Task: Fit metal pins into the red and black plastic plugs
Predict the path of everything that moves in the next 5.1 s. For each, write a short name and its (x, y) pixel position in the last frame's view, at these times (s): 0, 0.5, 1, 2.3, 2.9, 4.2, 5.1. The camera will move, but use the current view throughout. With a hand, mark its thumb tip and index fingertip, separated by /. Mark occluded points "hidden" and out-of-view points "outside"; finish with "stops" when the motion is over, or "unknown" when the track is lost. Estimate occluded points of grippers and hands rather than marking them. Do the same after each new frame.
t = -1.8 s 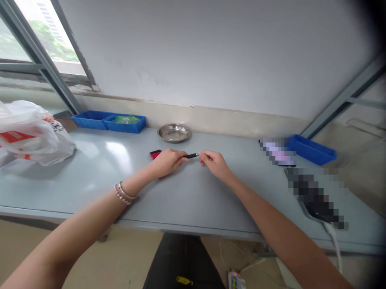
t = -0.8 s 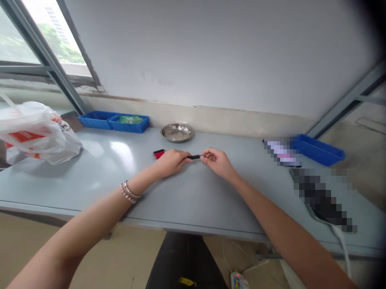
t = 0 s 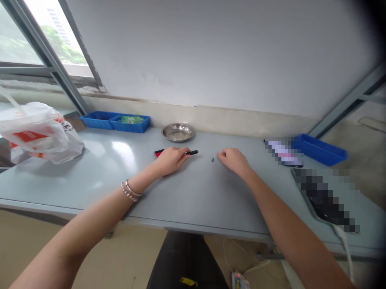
black plastic plug: (192, 153) (174, 143) (159, 149) stops
red plastic plug: hidden (168, 172) (168, 172) (168, 171) (195, 157) (196, 152) (197, 153)
small metal pin: hidden (176, 169) (176, 169) (175, 168) (201, 155) (203, 152) (205, 152)
left hand: (190, 156)/(189, 154) (172, 146)/(170, 147) (157, 148)/(156, 149) (166, 178)/(161, 175) (193, 161)/(191, 160) (192, 155)/(190, 156) (192, 153)/(190, 157)
right hand: (220, 155)/(224, 162) (217, 159)/(223, 165) (216, 159)/(223, 166) (216, 152)/(221, 161) (202, 153)/(207, 165) (202, 153)/(203, 156) (204, 154)/(204, 155)

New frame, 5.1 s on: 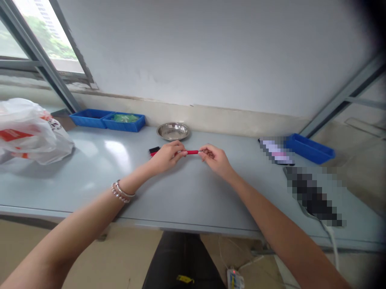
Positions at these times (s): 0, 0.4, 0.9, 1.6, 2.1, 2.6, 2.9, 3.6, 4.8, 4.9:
red plastic plug: (192, 153) (184, 146) (156, 143) (154, 147) stops
red plastic plug: hidden hidden (158, 156) (158, 156) (162, 160) (190, 159) (191, 156) (191, 154) (148, 138) (150, 141)
small metal pin: (200, 152) (205, 146) (208, 148) (208, 158) hidden hidden hidden hidden hidden hidden
small metal pin: hidden hidden (165, 153) (165, 153) (168, 158) (197, 158) (199, 155) (199, 153) stops
left hand: (187, 153)/(185, 157) (179, 147)/(177, 152) (155, 145)/(152, 144) (158, 151)/(157, 150) (161, 164)/(156, 161) (188, 162)/(187, 160) (189, 160)/(185, 158) (187, 157)/(184, 159) (148, 138)/(147, 139) (148, 141)/(147, 141)
right hand: (199, 154)/(199, 154) (205, 149)/(205, 149) (208, 152)/(206, 150) (205, 160)/(205, 161) (205, 158)/(204, 158) (196, 155)/(198, 165) (199, 153)/(200, 162) (198, 154)/(197, 157) (202, 155)/(200, 154) (201, 156)/(199, 156)

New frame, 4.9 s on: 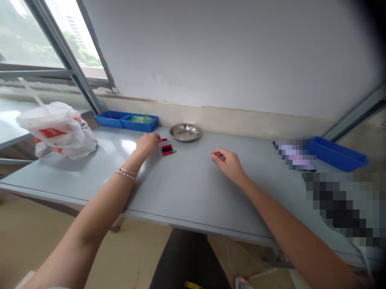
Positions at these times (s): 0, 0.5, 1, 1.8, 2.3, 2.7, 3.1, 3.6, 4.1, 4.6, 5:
red plastic plug: (162, 140) (166, 145) (168, 149) hidden hidden (171, 156) stops
red plastic plug: (168, 153) (168, 153) (170, 159) (182, 160) (188, 155) (198, 161) (200, 158) stops
small metal pin: (175, 151) (175, 151) (177, 157) hidden hidden hidden (208, 159) stops
left hand: (161, 140)/(160, 140) (165, 143)/(165, 144) (170, 145)/(167, 146) (180, 166)/(180, 165) (191, 160)/(190, 159) (204, 167)/(203, 163) (203, 163)/(198, 157) (201, 160)/(197, 159) (200, 159)/(197, 158) (199, 156)/(196, 159) (198, 157)/(195, 161)
right hand: (213, 156)/(211, 156) (212, 161)/(211, 162) (214, 162)/(213, 162) (211, 161)/(210, 161) (208, 159)/(207, 162) (202, 162)/(203, 169) (207, 157)/(208, 165) (206, 158)/(208, 158) stops

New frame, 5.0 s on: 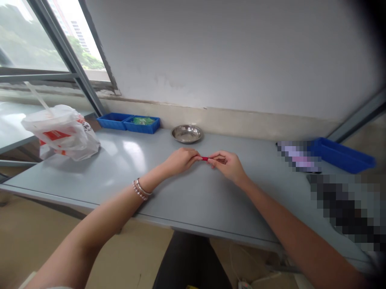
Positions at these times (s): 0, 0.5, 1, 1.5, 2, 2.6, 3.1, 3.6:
red plastic plug: (203, 159) (200, 160) (190, 155) (173, 149) (171, 156) stops
left hand: (201, 158)/(197, 163) (200, 154)/(191, 166) (192, 152)/(180, 160) (173, 149)/(168, 151) (173, 152)/(169, 156) (177, 150)/(172, 155) (180, 152)/(173, 156) (174, 150)/(167, 156)
right hand: (209, 160)/(210, 160) (208, 162)/(206, 162) (210, 161)/(205, 164) (215, 159)/(211, 160) (216, 163)/(213, 165) (217, 162)/(213, 160) (213, 165)/(212, 162) (208, 169)/(205, 168)

